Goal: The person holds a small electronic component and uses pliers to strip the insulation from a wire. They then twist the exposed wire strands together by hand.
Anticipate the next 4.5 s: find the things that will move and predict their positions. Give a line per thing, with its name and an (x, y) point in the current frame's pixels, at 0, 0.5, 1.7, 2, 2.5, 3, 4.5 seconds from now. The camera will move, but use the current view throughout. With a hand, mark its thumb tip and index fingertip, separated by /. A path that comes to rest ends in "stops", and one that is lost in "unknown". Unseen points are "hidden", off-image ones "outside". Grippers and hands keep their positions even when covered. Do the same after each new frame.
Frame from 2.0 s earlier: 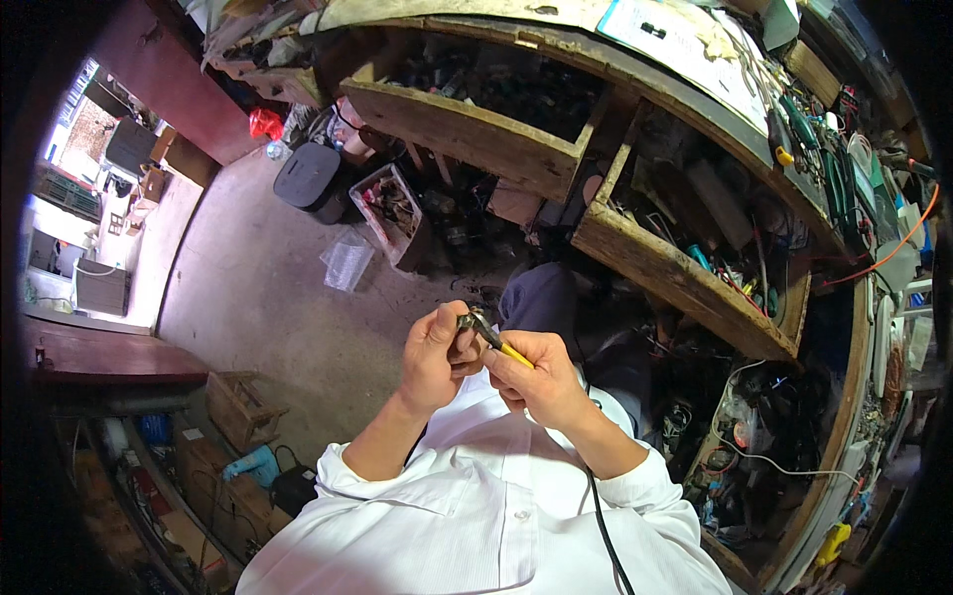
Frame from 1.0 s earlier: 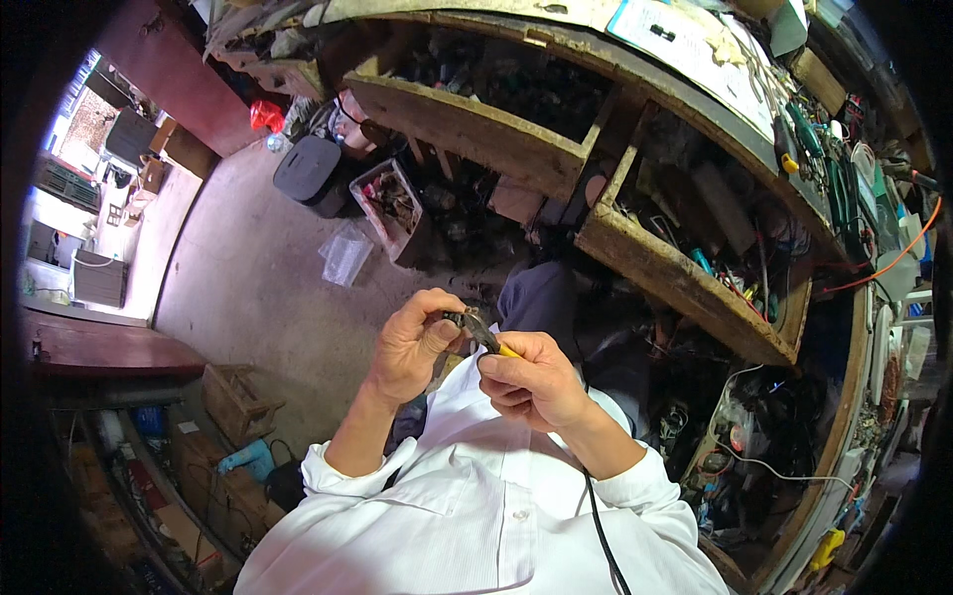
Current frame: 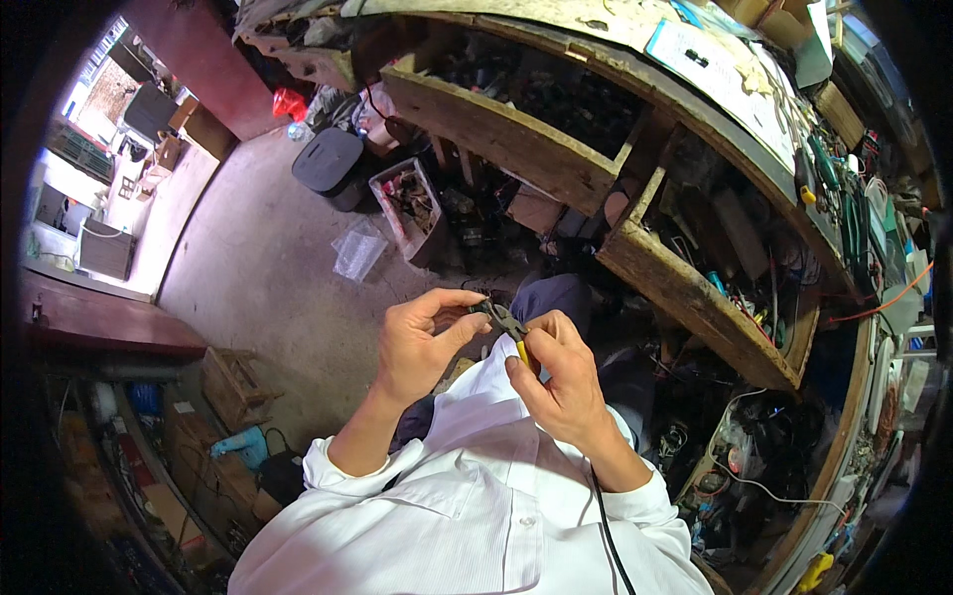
yellow-handled pliers: (515, 333) (515, 337) (522, 344) stops
small dark electronic component: (479, 306) (479, 313) (494, 329) stops
left hand: (479, 319)/(479, 298) (479, 324)/(482, 301) (490, 340)/(497, 328) (494, 341)/(500, 328) (491, 341)/(496, 328) (494, 338)/(499, 327) (496, 339)/(504, 328)
right hand: (514, 364)/(530, 360) (517, 368)/(531, 364) (529, 371)/(542, 367) (529, 368)/(545, 368) (528, 369)/(539, 361) (524, 373)/(539, 368) (533, 375)/(548, 370)

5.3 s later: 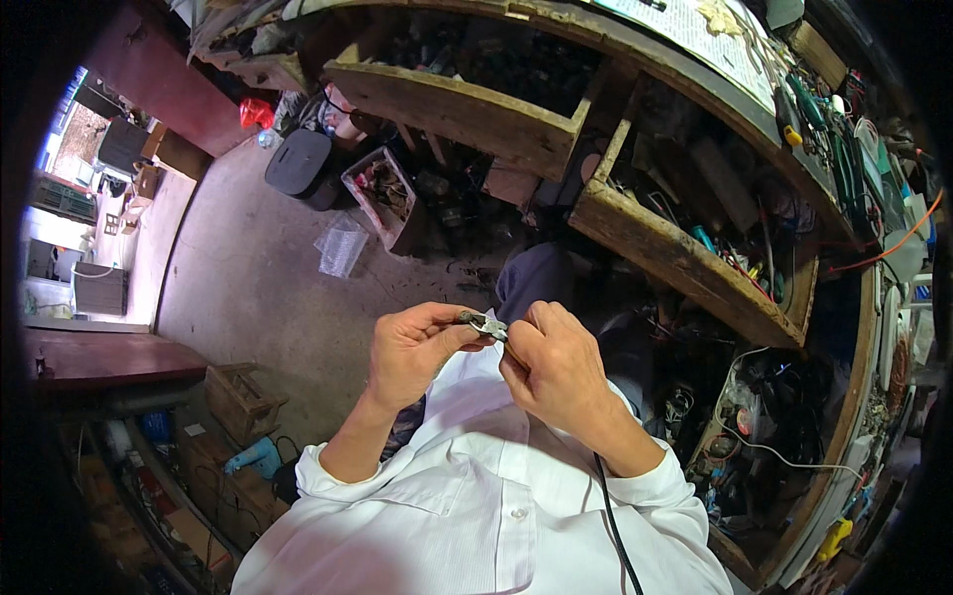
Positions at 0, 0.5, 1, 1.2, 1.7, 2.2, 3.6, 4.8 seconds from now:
small dark electronic component: (468, 317) (465, 312) (463, 311) (468, 304) (465, 297) (466, 309) (469, 301) (483, 317)
left hand: (469, 329)/(476, 313) (466, 324)/(478, 308) (467, 323)/(479, 303) (468, 316)/(481, 299) (462, 308)/(477, 296) (467, 316)/(476, 299) (462, 306)/(473, 296) (476, 331)/(482, 317)
right hand: (512, 353)/(525, 349) (508, 354)/(525, 358) (503, 354)/(514, 363) (491, 355)/(507, 366) (493, 346)/(517, 354) (506, 348)/(522, 354) (504, 350)/(516, 344) (526, 344)/(536, 346)

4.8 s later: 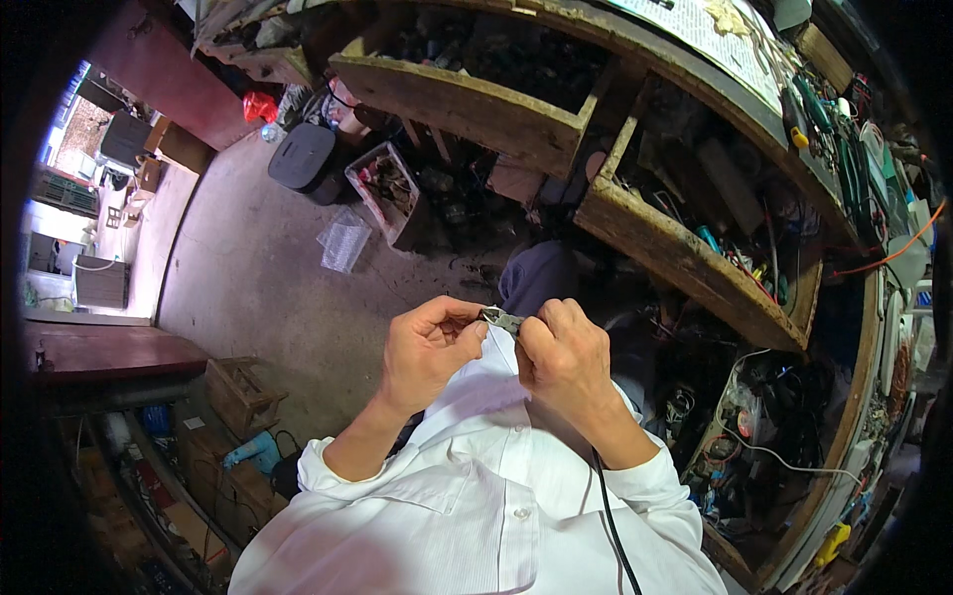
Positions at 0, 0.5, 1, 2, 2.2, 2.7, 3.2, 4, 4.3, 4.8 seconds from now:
yellow-handled pliers: (514, 324) (511, 334) (515, 321) (500, 340) (500, 341) (501, 346) (507, 343) (508, 341) (511, 344) (513, 335)
small dark electronic component: (487, 314) (479, 322) (461, 308) (457, 324) (457, 327) (461, 334) (470, 340) (473, 327) (478, 334) (475, 318)
left hand: (480, 327)/(486, 314) (483, 329)/(480, 341) (457, 313)/(482, 323) (473, 342)/(476, 312) (475, 346)/(481, 315) (479, 350)/(488, 322) (487, 354)/(495, 322) (484, 341)/(485, 294) (487, 341)/(488, 298) (480, 331)/(479, 307)
right hand: (529, 342)/(540, 344) (526, 349)/(538, 354) (517, 340)/(535, 343) (511, 363)/(524, 358) (511, 366)/(525, 363) (516, 370)/(530, 368) (521, 364)/(534, 363) (519, 364)/(534, 365) (516, 361)/(533, 365) (520, 356)/(538, 358)

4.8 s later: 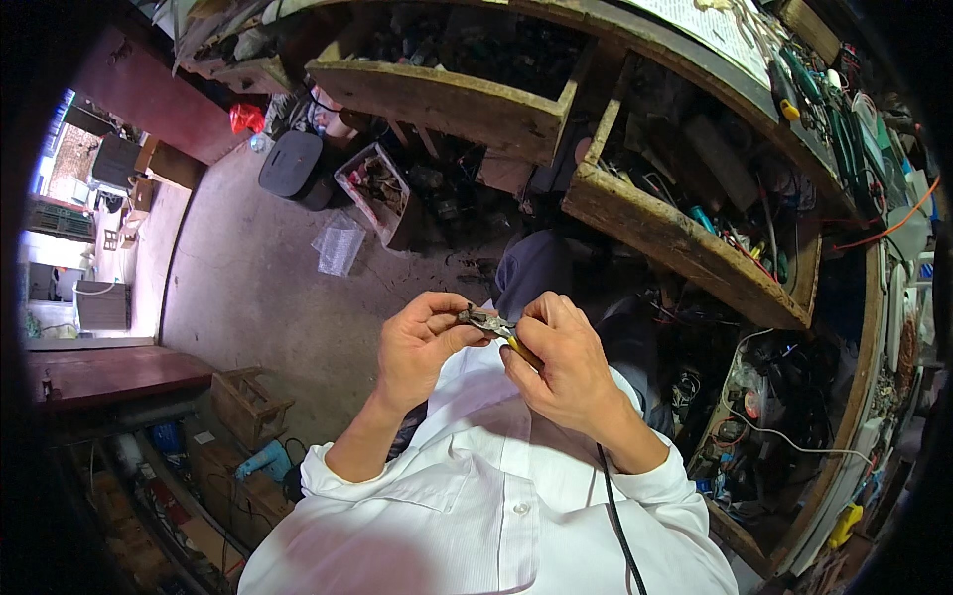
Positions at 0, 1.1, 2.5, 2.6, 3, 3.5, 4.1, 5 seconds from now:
left hand: (472, 328)/(470, 304) (456, 308)/(459, 295) stops

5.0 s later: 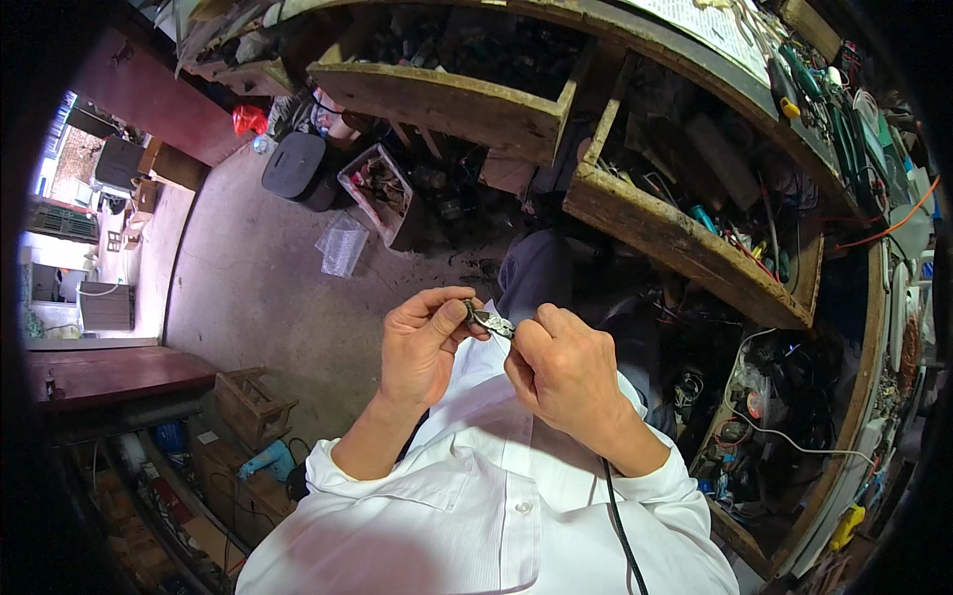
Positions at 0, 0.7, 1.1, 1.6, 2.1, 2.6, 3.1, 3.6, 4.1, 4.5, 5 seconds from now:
left hand: (453, 305)/(466, 291) (467, 324)/(476, 295) (460, 323)/(476, 298) (461, 313)/(478, 287) (461, 305)/(475, 284) (467, 313)/(468, 282) (470, 321)/(470, 295) (453, 309)/(459, 294) (461, 312)/(466, 298) stops
right hand: (521, 351)/(536, 354) (516, 357)/(537, 363) (501, 358)/(528, 371) (500, 353)/(513, 362) (514, 340)/(529, 340) (519, 345)/(534, 342) (515, 343)/(533, 351) (522, 340)/(536, 340) (527, 348)/(540, 340) (526, 350)/(540, 343) (522, 357)/(538, 350)

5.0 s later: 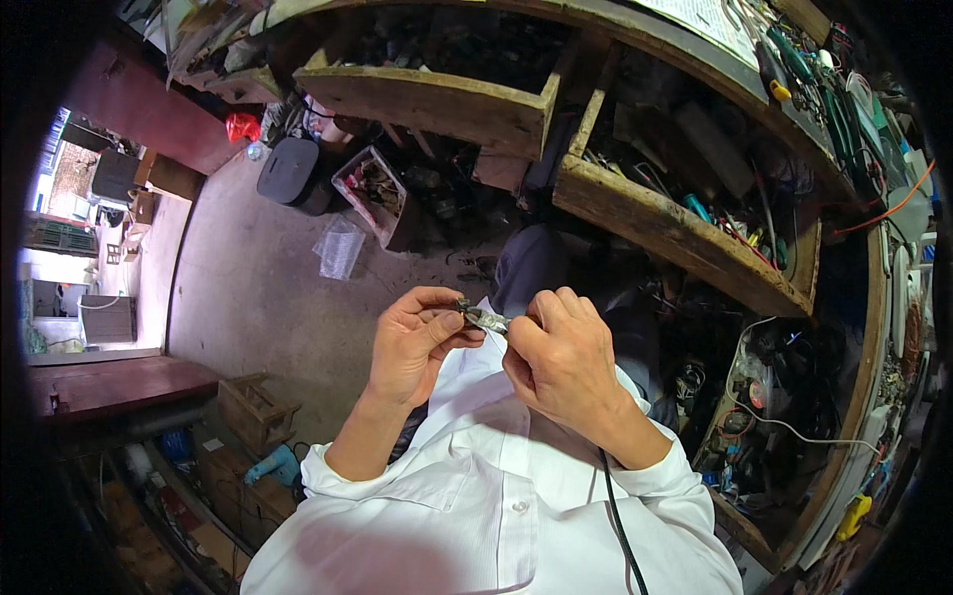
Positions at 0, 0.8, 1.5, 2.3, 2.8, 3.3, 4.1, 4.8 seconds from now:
right hand: (515, 353)/(530, 345) (514, 349)/(529, 359) (507, 350)/(523, 346) (506, 351)/(525, 359) (495, 352)/(520, 370) (500, 348)/(521, 352) (503, 350)/(517, 357) (507, 350)/(525, 358)

